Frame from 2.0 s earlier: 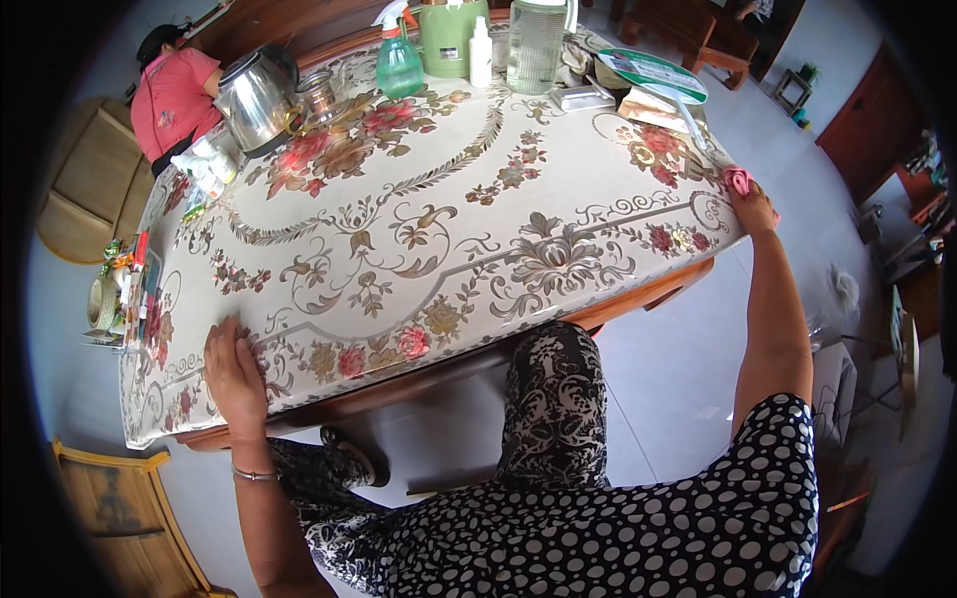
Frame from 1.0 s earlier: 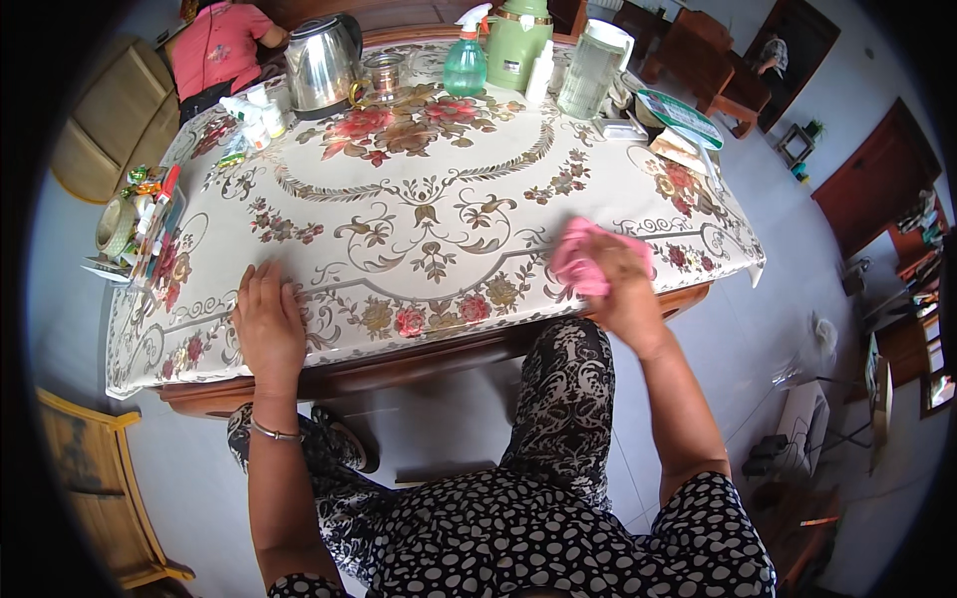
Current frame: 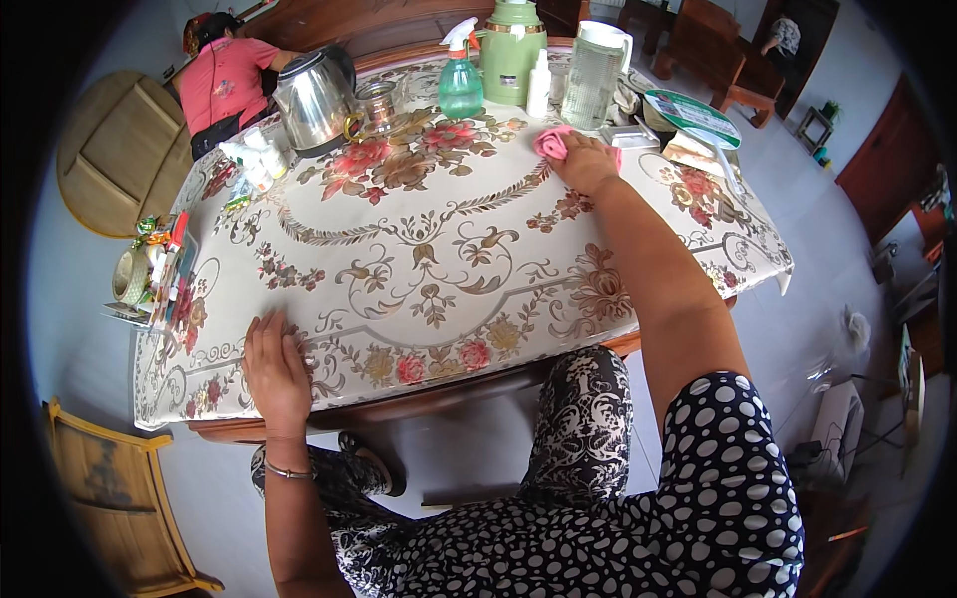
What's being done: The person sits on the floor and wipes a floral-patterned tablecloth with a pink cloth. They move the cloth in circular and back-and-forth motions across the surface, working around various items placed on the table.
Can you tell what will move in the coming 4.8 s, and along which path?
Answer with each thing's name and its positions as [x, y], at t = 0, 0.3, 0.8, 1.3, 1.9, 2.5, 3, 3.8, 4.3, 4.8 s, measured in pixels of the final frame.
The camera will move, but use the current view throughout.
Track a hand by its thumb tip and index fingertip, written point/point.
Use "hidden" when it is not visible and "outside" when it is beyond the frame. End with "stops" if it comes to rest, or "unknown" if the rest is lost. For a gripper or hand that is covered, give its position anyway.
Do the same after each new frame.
pink cloth: [565, 145] [598, 167] [722, 202] [765, 219] [653, 245] [342, 339] [672, 228] [733, 260] [545, 316] [297, 373]
left hand: [286, 339]/[279, 313] [282, 338]/[277, 313] [276, 341]/[272, 317] [282, 338]/[275, 312] [289, 334]/[277, 308] [283, 333]/[273, 308] [281, 335]/[276, 311] [290, 331]/[281, 309] [417, 454]/[421, 434] [442, 436]/[442, 412]
right hand: [551, 160]/[562, 134] [589, 185]/[593, 157] [716, 210]/[728, 193] [751, 220]/[768, 214] [647, 262]/[657, 225] [354, 380]/[319, 344] [667, 245]/[675, 215] [727, 269]/[741, 247] [542, 348]/[524, 304] [307, 388]/[272, 370]

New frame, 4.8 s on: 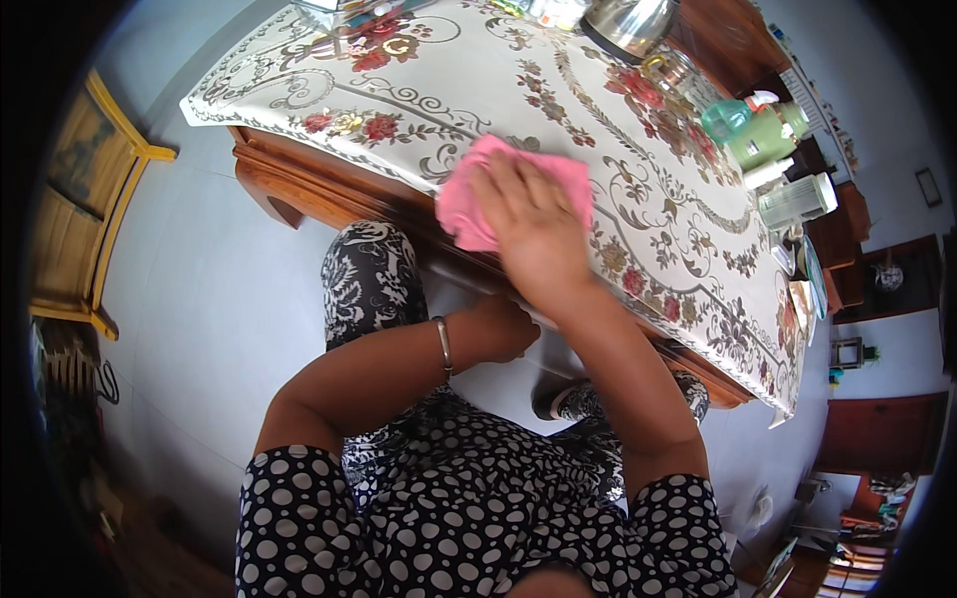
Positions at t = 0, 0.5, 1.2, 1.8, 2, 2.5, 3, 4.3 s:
pink cloth: [508, 194] [419, 162] [748, 335] [694, 235] [579, 167] [534, 78] [686, 135] [775, 349]
right hand: [498, 215]/[484, 170] [402, 178]/[391, 141] [740, 347]/[748, 336] [680, 236]/[683, 217] [548, 189]/[563, 144] [516, 100]/[514, 65] [676, 139]/[687, 127] [765, 339]/[781, 342]

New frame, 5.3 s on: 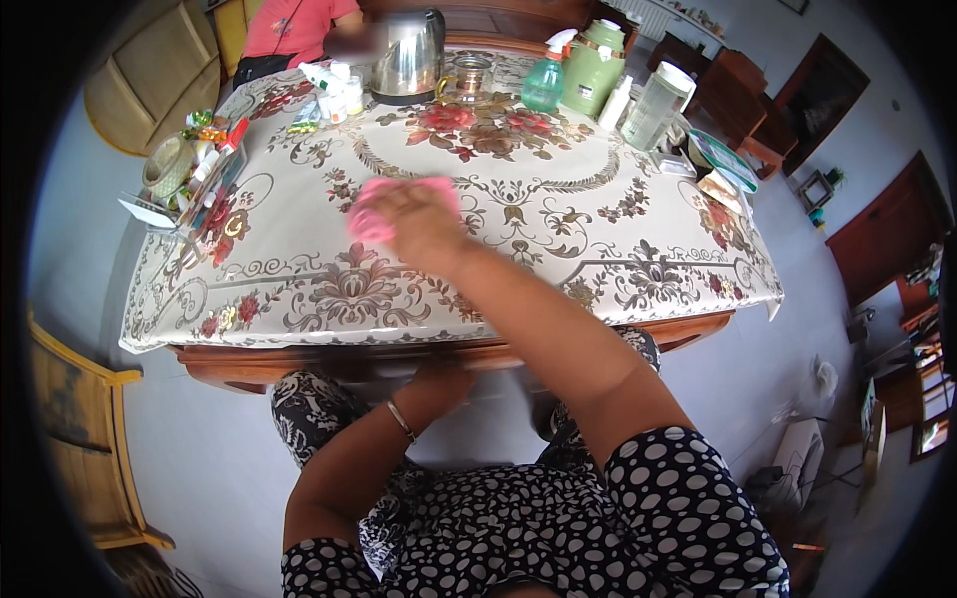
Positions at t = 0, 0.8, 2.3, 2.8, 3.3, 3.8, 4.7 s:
pink cloth: [395, 208] [734, 260] [619, 212] [732, 260] [592, 239] [435, 207] [650, 184]
left hand: [460, 397]/[464, 375] [460, 414]/[457, 396] [459, 405]/[463, 382] [459, 406]/[461, 385] [461, 415]/[460, 397] stops
right hand: [387, 240]/[374, 204] [718, 260]/[737, 253] [619, 228]/[623, 208] [723, 265]/[737, 255] [578, 267]/[581, 225] [430, 240]/[409, 204] [644, 191]/[651, 174]

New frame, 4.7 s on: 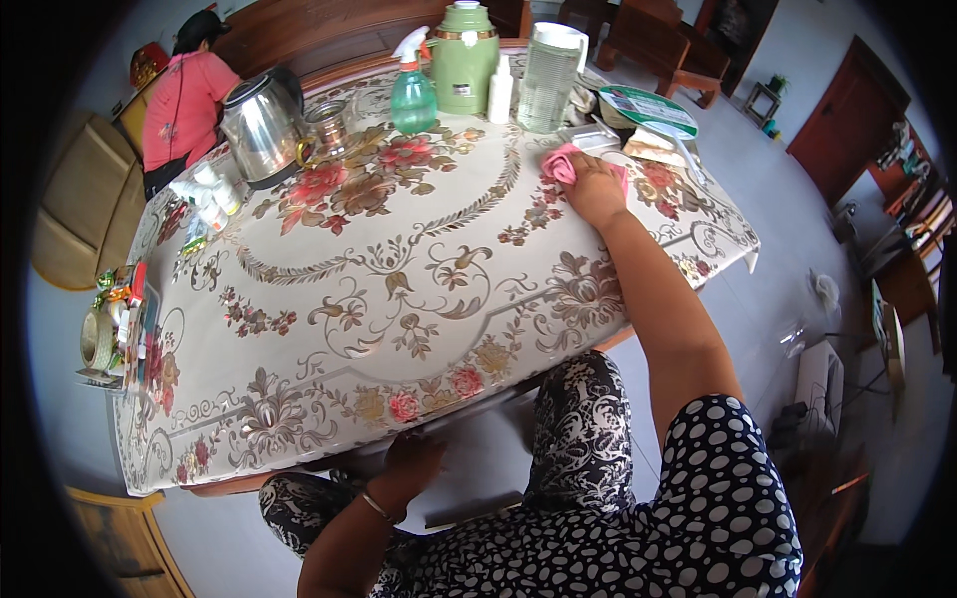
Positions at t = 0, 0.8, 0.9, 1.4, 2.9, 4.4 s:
pink cloth: [573, 167] [679, 220] [657, 220] [345, 317] [704, 226] [484, 210]
right hand: [567, 179]/[571, 156] [671, 229]/[682, 208] [648, 231]/[656, 204] [348, 354]/[320, 317] [696, 235]/[710, 221] [481, 235]/[474, 202]

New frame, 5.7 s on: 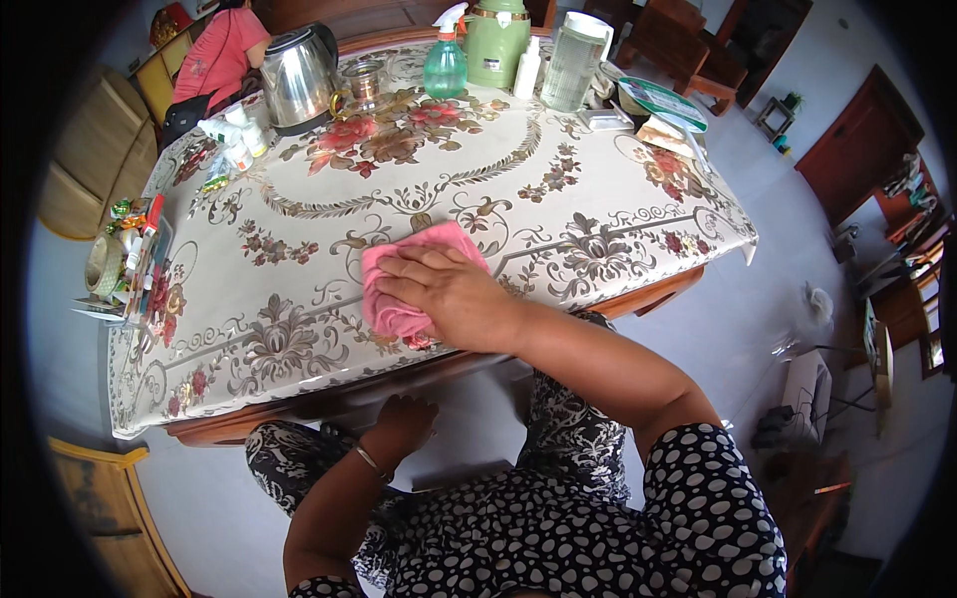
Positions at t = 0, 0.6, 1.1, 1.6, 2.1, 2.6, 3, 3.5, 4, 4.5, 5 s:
pink cloth: [416, 278] [603, 154] [713, 190] [721, 194] [667, 202] [508, 243] [654, 192] [708, 202] [507, 202] [557, 263] [720, 223]
right hand: [429, 302]/[394, 274] [599, 168]/[604, 144] [702, 191]/[716, 183] [712, 196]/[725, 189] [655, 213]/[667, 191] [506, 275]/[494, 232] [652, 203]/[659, 184] [690, 203]/[707, 197] [502, 231]/[495, 195] [546, 293]/[547, 255] [712, 229]/[723, 217]

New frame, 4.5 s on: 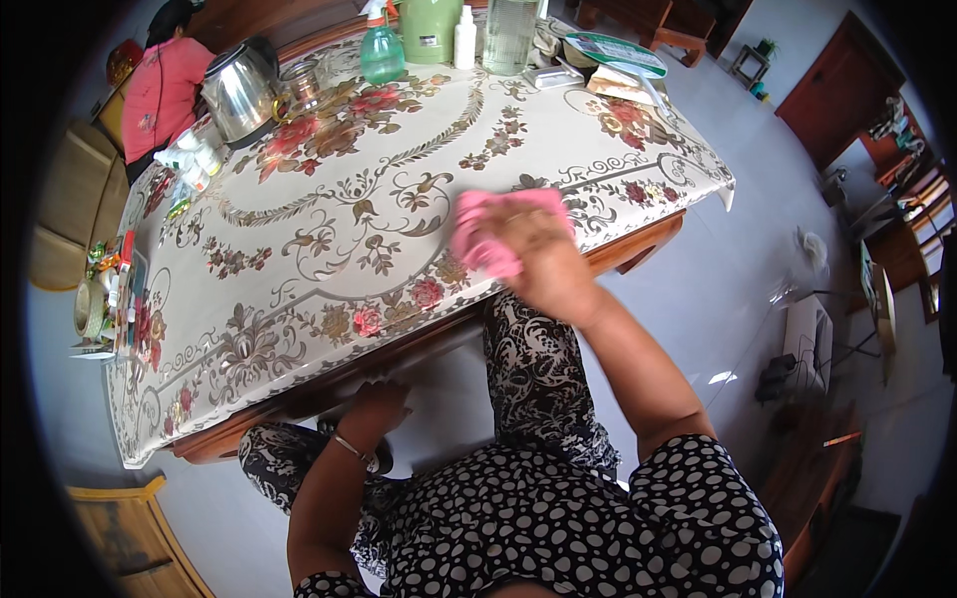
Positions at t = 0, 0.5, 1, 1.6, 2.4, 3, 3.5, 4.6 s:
pink cloth: [502, 230] [691, 169] [710, 161] [502, 236] [218, 372] [578, 172] [603, 153] [240, 295]
left hand: [407, 413]/[404, 389] [401, 418]/[399, 397] [409, 417]/[406, 397] [422, 418]/[418, 400] [416, 372]/[410, 341] [411, 409]/[403, 391] [418, 415]/[411, 402] [410, 393]/[402, 374]
right hand: [496, 262]/[490, 223] [683, 176]/[694, 163] [699, 163]/[713, 156] [512, 271]/[483, 229] [229, 401]/[203, 387] [585, 183]/[579, 159] [598, 166]/[605, 141] [258, 320]/[226, 294]

